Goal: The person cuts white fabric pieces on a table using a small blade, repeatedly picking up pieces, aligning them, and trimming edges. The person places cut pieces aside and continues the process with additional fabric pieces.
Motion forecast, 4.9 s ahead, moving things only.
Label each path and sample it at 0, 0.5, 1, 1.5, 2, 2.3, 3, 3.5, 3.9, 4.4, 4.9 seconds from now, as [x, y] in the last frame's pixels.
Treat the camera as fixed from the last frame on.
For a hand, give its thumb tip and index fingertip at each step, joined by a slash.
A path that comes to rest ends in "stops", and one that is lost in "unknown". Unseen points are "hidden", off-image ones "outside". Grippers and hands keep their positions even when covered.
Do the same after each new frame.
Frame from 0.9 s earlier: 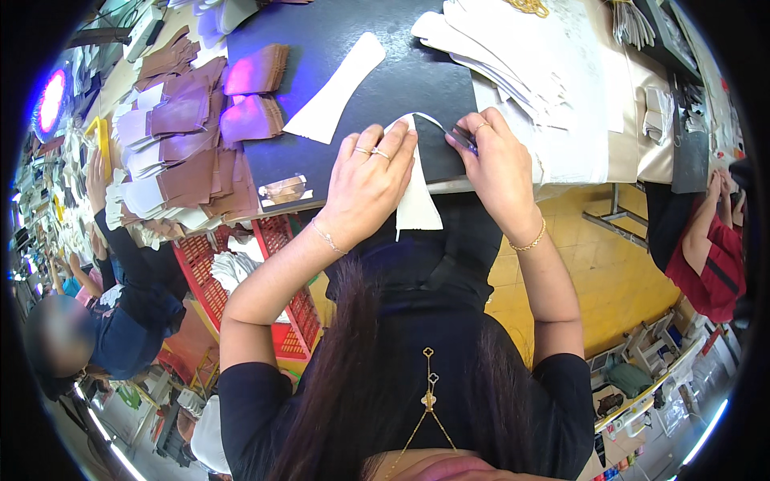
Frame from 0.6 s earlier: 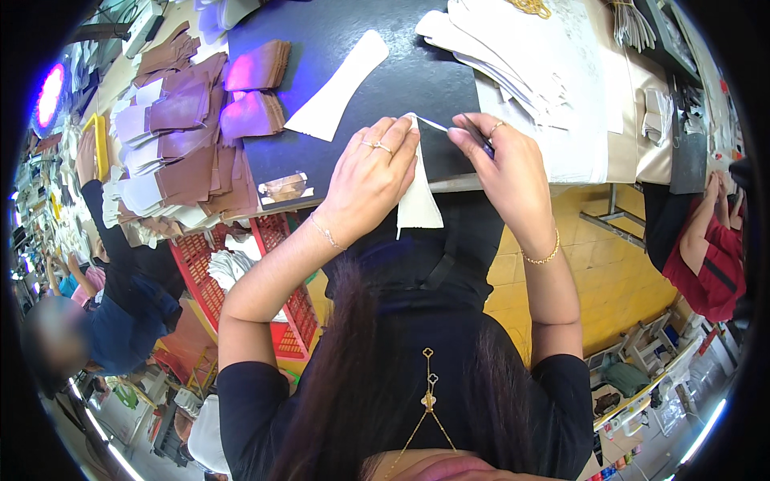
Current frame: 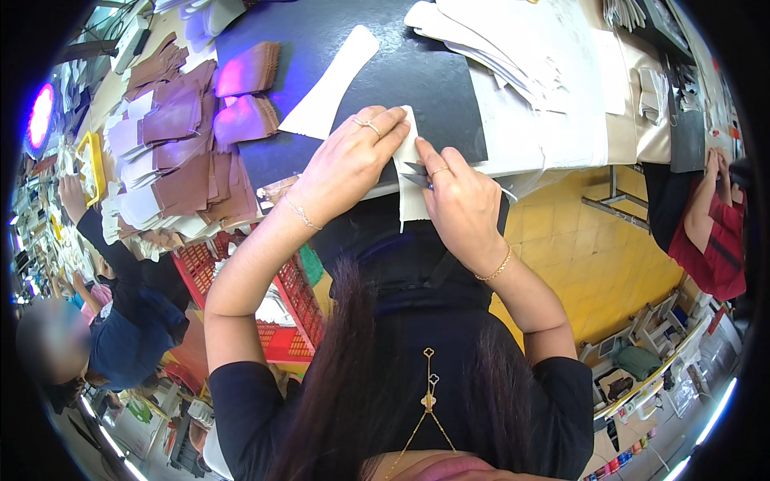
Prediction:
white fabric piece with thin edge strip: [410, 166] [412, 165] [412, 165] [402, 141] [412, 146] [415, 148] [415, 148] [418, 150] [417, 149] [412, 145] [390, 134]
small dark thread snips: [422, 177] [436, 167] [421, 172] [403, 153] [430, 166] [448, 159] [438, 144] [445, 134] [439, 160] [426, 170] [428, 168]
left hand: [386, 152]/[404, 121] [388, 151]/[404, 123] [383, 147]/[408, 122] [373, 126]/[373, 97] [393, 139]/[395, 109] [393, 139]/[396, 110] [393, 139]/[397, 114] [395, 138]/[398, 115] [394, 139]/[398, 116] [393, 148]/[401, 125] [376, 149]/[397, 117]
right hand: [427, 174]/[420, 138] [437, 158]/[427, 130] [433, 168]/[417, 135] [415, 144]/[405, 117] [441, 162]/[420, 134] [438, 158]/[434, 134] [409, 151]/[428, 138] [429, 134]/[442, 127] [437, 157]/[423, 131] [444, 162]/[424, 135] [435, 159]/[419, 134]

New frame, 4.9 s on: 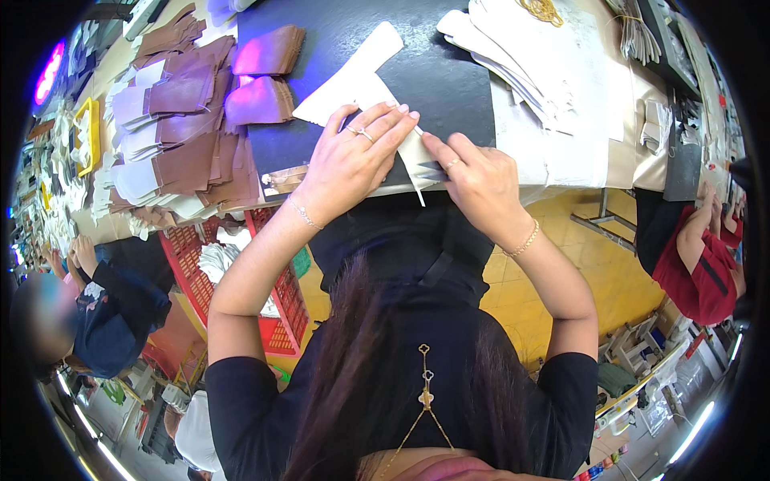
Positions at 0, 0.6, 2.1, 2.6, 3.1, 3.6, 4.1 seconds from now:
white fabric piece with thin edge strip: [403, 135] [404, 135] [397, 152] [417, 149] [450, 128] [523, 65] [523, 65]
flared white fabric piece: [350, 73] [350, 73] [350, 73] [350, 73] [350, 73] [360, 70] [428, 167]
small dark thread snips: [438, 172] [448, 180] [489, 207] [502, 185] [531, 167] [538, 184] [468, 174]
left hand: [388, 148]/[414, 118] [392, 160]/[415, 136] [421, 172]/[424, 158] [441, 153]/[439, 136] [474, 137]/[478, 117] [372, 103]/[358, 71] [426, 180]/[421, 164]
right hand: [445, 164]/[433, 138] [462, 177]/[441, 149] [472, 214]/[483, 179] [481, 181]/[502, 140] [507, 158]/[522, 131] [504, 175]/[515, 177] [425, 192]/[442, 146]

